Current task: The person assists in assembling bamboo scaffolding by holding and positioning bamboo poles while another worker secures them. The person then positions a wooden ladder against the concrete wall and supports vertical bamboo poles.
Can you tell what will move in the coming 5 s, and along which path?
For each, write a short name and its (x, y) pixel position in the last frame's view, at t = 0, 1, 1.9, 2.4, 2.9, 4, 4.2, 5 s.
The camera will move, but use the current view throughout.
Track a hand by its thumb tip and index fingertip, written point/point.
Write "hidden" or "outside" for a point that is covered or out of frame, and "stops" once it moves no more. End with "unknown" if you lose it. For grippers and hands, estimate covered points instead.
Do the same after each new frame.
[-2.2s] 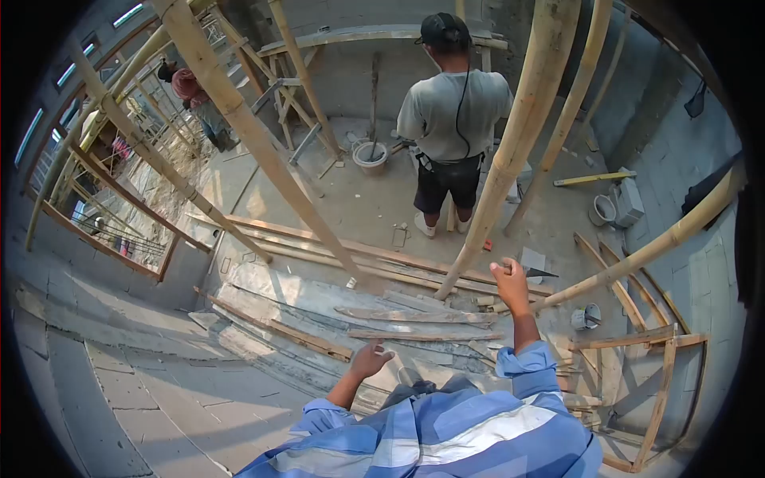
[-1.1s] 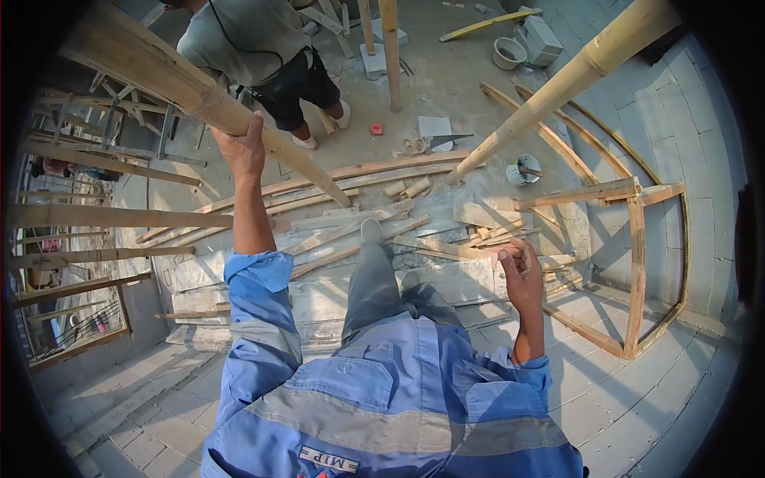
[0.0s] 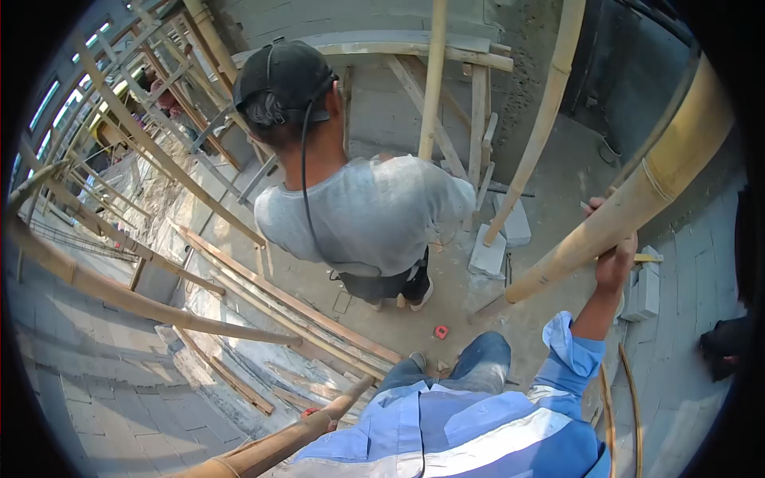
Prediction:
left hand: (339, 425)/(322, 411) (513, 369)/(490, 393) (574, 345)/(563, 363) (565, 288)/(553, 307) (558, 274)/(547, 294) (563, 293)/(554, 309) (557, 292)/(549, 305) (553, 289)/(546, 306)
right hand: (634, 241)/(612, 193) (649, 230)/(601, 180) (656, 233)/(633, 198) (655, 230)/(627, 194) (655, 228)/(627, 197) (650, 234)/(625, 195) (652, 233)/(625, 195) (656, 227)/(626, 196)

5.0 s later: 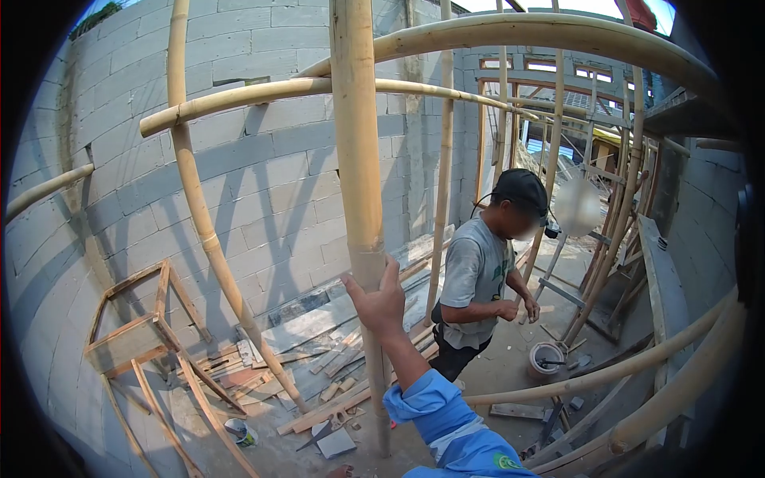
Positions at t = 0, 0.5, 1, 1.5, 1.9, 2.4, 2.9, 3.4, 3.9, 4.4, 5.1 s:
left hand: outside/(352, 466) outside/(347, 472) (337, 476)/(336, 473) outside/(318, 469) outside/(307, 470) outside/(295, 468) outside/(291, 476) outside outside outside outside/(279, 472)

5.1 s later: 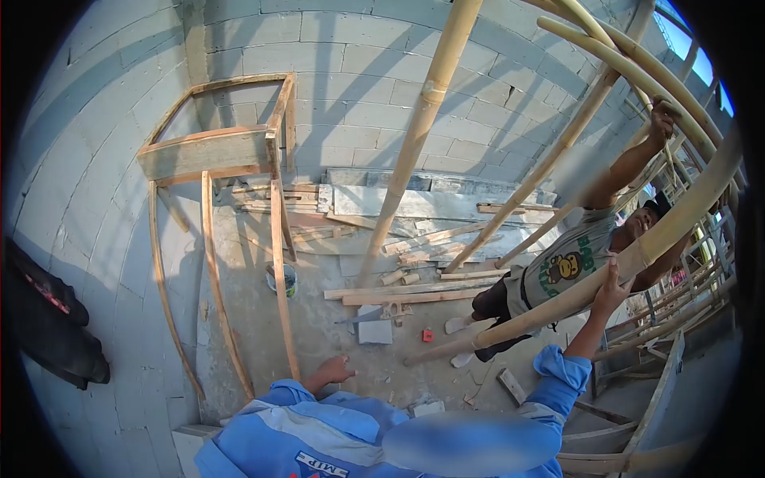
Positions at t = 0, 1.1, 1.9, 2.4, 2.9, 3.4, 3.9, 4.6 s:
upright bamboo pole with a wooden cleat: (633, 461) (633, 461) (633, 461) (633, 461) (648, 460) (652, 457) (648, 459) (592, 465)
left hand: (357, 374)/(346, 361) (341, 365)/(337, 351) (364, 370)/(363, 356) (508, 332)/(514, 304) (579, 314)/(573, 284) (578, 306)/(567, 282) (577, 307)/(566, 285) (570, 315)/(560, 288)
right hand: (614, 259)/(622, 257) (613, 258)/(622, 266) (612, 259)/(623, 266) (673, 374)/(675, 382) unknown

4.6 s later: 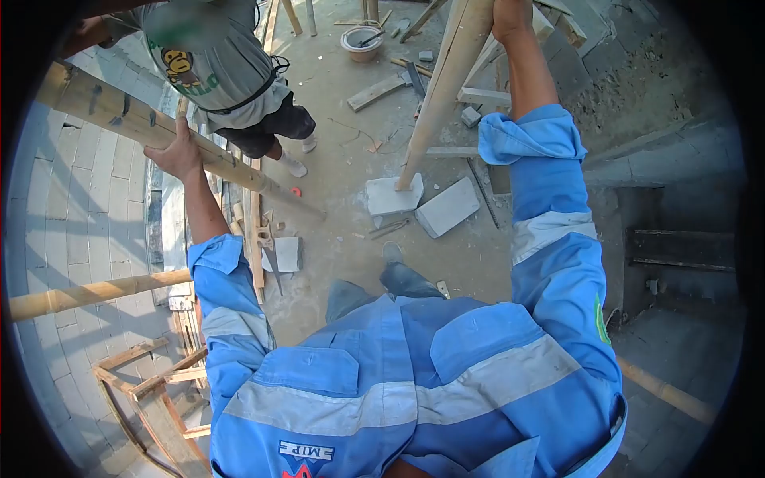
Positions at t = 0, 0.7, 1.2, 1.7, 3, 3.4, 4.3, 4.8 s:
upright bamboo pole with a wooden cleat: (460, 48) (466, 25) (478, 5) (449, 1) (457, 7) outside outside outside
left hand: (183, 113)/(155, 134) (209, 124)/(172, 149) (436, 113)/(438, 82) (448, 106)/(452, 93) (455, 103)/(456, 90) (453, 103)/(454, 88) (454, 105)/(454, 92) (453, 109)/(452, 94)

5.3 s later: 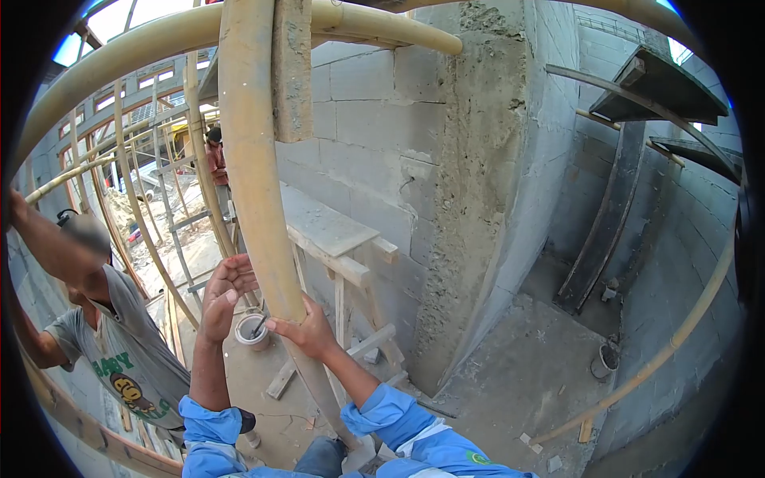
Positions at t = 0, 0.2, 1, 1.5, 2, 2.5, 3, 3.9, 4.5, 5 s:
upright bamboo pole with a wooden cleat: (281, 299) (283, 301) (289, 248) (289, 260) (284, 258) (284, 260) (292, 252) (290, 252) (285, 273) hidden
left hand: (240, 299)/(252, 259) (266, 321)/(283, 282) (190, 268)/(161, 244) (140, 102)/(115, 70) (144, 89)/(120, 64) (139, 99)/(116, 70) (133, 96)/(107, 63) (118, 135)/(97, 90) (165, 412)/(125, 398) unknown
right hand: (269, 324)/(276, 298) (271, 324)/(278, 295) (278, 320)/(286, 303) (276, 323)/(284, 306) (276, 324)/(282, 305) (276, 323)/(282, 304) (279, 321)/(287, 303) (284, 315)/(289, 300) (279, 312)/(285, 295) unknown

